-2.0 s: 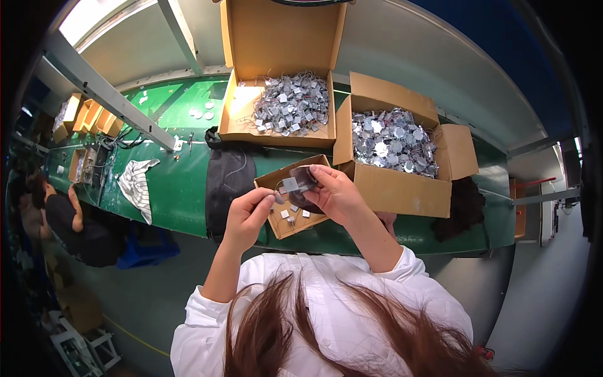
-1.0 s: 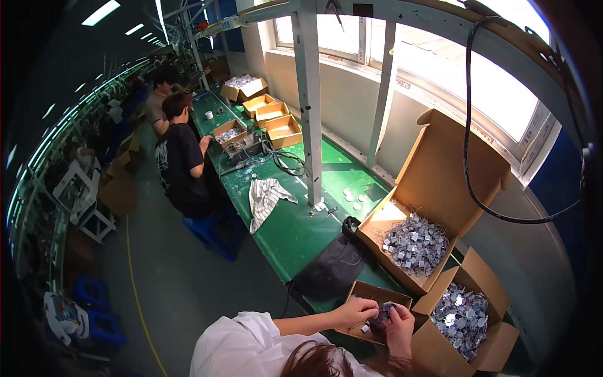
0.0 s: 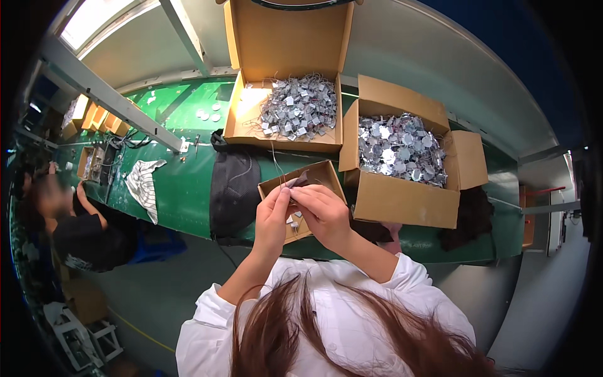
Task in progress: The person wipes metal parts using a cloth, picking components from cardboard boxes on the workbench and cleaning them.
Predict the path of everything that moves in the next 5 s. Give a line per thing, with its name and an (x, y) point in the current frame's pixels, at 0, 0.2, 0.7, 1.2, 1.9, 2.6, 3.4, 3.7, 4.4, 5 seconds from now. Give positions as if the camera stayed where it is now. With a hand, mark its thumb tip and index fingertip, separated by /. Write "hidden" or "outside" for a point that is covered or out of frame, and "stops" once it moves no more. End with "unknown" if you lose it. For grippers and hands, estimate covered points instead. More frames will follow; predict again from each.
dark brown cloth: (299, 184) (298, 199) (296, 198) (331, 184) (298, 216) (306, 208) (303, 221) (305, 217) (302, 210) (327, 191)
square metal part with wires: (285, 189) (285, 204) (286, 206) (287, 219) (294, 226) (286, 223) (292, 236) (295, 222) (296, 224) (156, 211)
left hand: (283, 190)/(297, 182) (275, 197)/(292, 190) (287, 209)/(290, 195) (288, 221)/(288, 214) (287, 223)/(292, 231) (283, 224)/(287, 226) (287, 235)/(292, 238) (291, 223)/(295, 226) (294, 225)/(297, 229) (159, 218)/(161, 204)
right hand: (301, 203)/(297, 194) (307, 206)/(303, 198) (304, 199)/(301, 186) (353, 158)/(351, 148) (303, 220)/(296, 201) (316, 201)/(311, 188) (307, 214)/(305, 193) (304, 210)/(300, 193) (310, 198)/(307, 185) (352, 169)/(350, 161)

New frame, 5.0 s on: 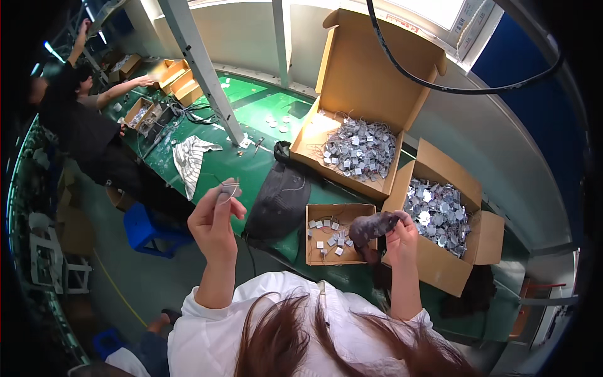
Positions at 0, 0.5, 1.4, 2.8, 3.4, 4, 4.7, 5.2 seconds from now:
dark brown cloth: (369, 231) (389, 240) (343, 245) outside outside outside outside outside
square metal part with wires: (228, 190) (314, 247) hidden (446, 352) outside outside outside (455, 328)
left hand: (229, 198)/(236, 186) (314, 254)/(314, 247) (349, 241)/(355, 248) (445, 350)/(446, 351) outside outside outside (462, 322)/(453, 328)
right hand: (397, 219)/(397, 212) (418, 238)/(419, 230) (341, 277)/(341, 266) outside outside outside outside outside/(423, 376)

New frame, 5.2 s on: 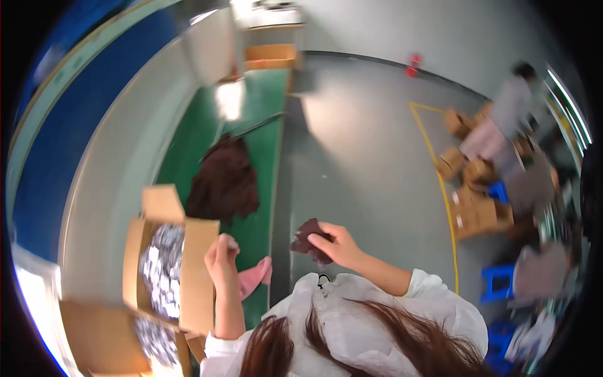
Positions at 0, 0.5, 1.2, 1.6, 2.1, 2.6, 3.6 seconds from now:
dark brown cloth: (310, 241) (204, 261) (191, 280) (189, 260) (193, 262) (188, 271) (188, 341)
square metal part with wires: (232, 245) (173, 317) hidden hidden hidden hidden hidden
left hand: (222, 239)/(231, 248) (172, 307)/(174, 309) (163, 291)/(162, 291) (160, 282)/(157, 281) (153, 280)/(151, 281) (164, 332)/(156, 332) outside
right hand: (310, 240)/(308, 239) (202, 252)/(197, 254) (170, 270)/(169, 272) (169, 246)/(170, 250) (174, 249)/(174, 252) (176, 267)/(171, 267) (171, 351)/(167, 349)

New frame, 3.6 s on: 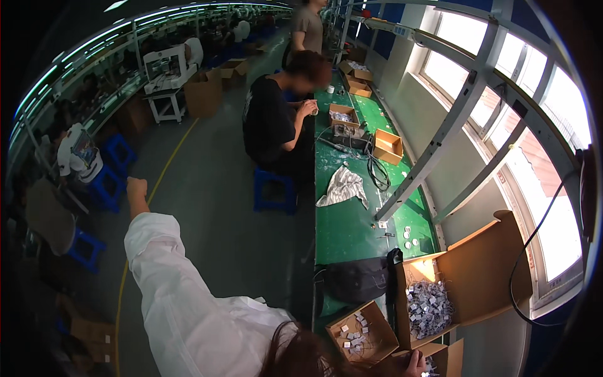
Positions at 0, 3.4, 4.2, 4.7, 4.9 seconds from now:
dark brown cloth: (396, 364) (360, 330) (359, 342) (355, 353) (357, 352)
left hand: (141, 184)/(131, 180) (359, 311)/(355, 315) (374, 328)/(366, 324) (379, 334)/(370, 334) (379, 333)/(369, 330)
right hand: (415, 349)/(419, 342) (388, 331)/(380, 325) (370, 351)/(373, 347) (355, 364)/(367, 341) (360, 366)/(363, 347)

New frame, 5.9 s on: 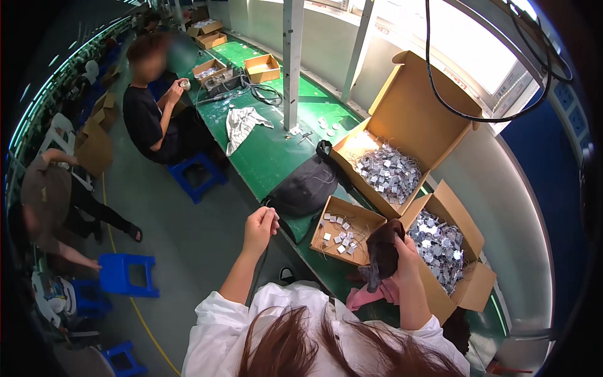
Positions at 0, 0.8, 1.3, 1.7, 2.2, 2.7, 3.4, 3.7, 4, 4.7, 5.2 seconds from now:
dark brown cloth: (382, 253) (362, 280) (364, 237) (437, 288) (456, 323) (451, 314) (447, 304) (451, 305) (450, 282) (431, 263) (421, 283)
square metal part with wires: (270, 212) (295, 270) (299, 272) (319, 264) (408, 243) (435, 225) (439, 225) (454, 210) (465, 207) (452, 230) (422, 227)
left hand: (273, 210)/(278, 219) (297, 267)/(293, 275) (299, 274)/(291, 278) (322, 269)/(313, 269) (409, 249)/(408, 246) (434, 227)/(435, 222) (438, 228)/(439, 226) (455, 211)/(454, 210) (466, 207)/(463, 208) (453, 232)/(450, 233) (424, 227)/(425, 230)
right hand: (397, 234)/(390, 229) (361, 269)/(357, 268) (378, 247)/(374, 230) (461, 287)/(454, 272) (481, 321)/(478, 311) (467, 312)/(465, 307) (464, 301)/(463, 295) (466, 304)/(466, 294) (459, 285)/(461, 270) (447, 260)/(437, 251) (436, 266)/(432, 261)

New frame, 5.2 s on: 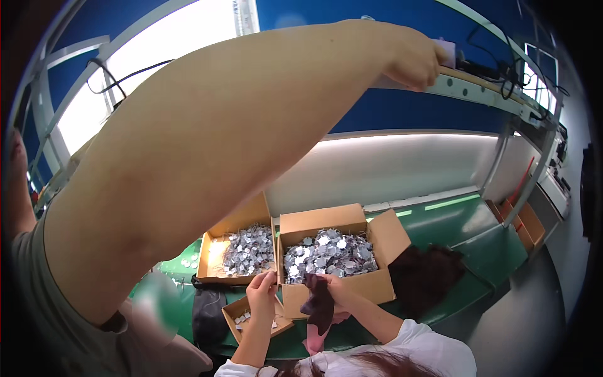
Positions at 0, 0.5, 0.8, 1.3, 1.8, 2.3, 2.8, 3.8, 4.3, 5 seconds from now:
dark brown cloth: (318, 301) (341, 312) (358, 310) (370, 312) (359, 308) (333, 318) (311, 318) (313, 296) (306, 298) (309, 293)
square metal part with wires: (272, 274) (331, 305) (349, 308) (372, 315) (347, 311) (316, 317) (297, 317) (301, 301) (292, 296) (297, 300)
left hand: (273, 273)/(277, 273) (391, 83)/(389, 80) (413, 73)/(406, 73) (373, 265)/(370, 270) (343, 308)/(345, 314) (320, 318)/(322, 320) (300, 317)/(302, 321) (298, 300)/(300, 301) stops
right hand: (314, 280)/(308, 281) (330, 298)/(326, 299) (350, 293)/(347, 293) (356, 299)/(352, 298) (353, 293)/(347, 296) (327, 306)/(325, 305) (307, 301)/(303, 304) (305, 279)/(300, 286) (304, 281)/(298, 286) (306, 279)/(303, 285)

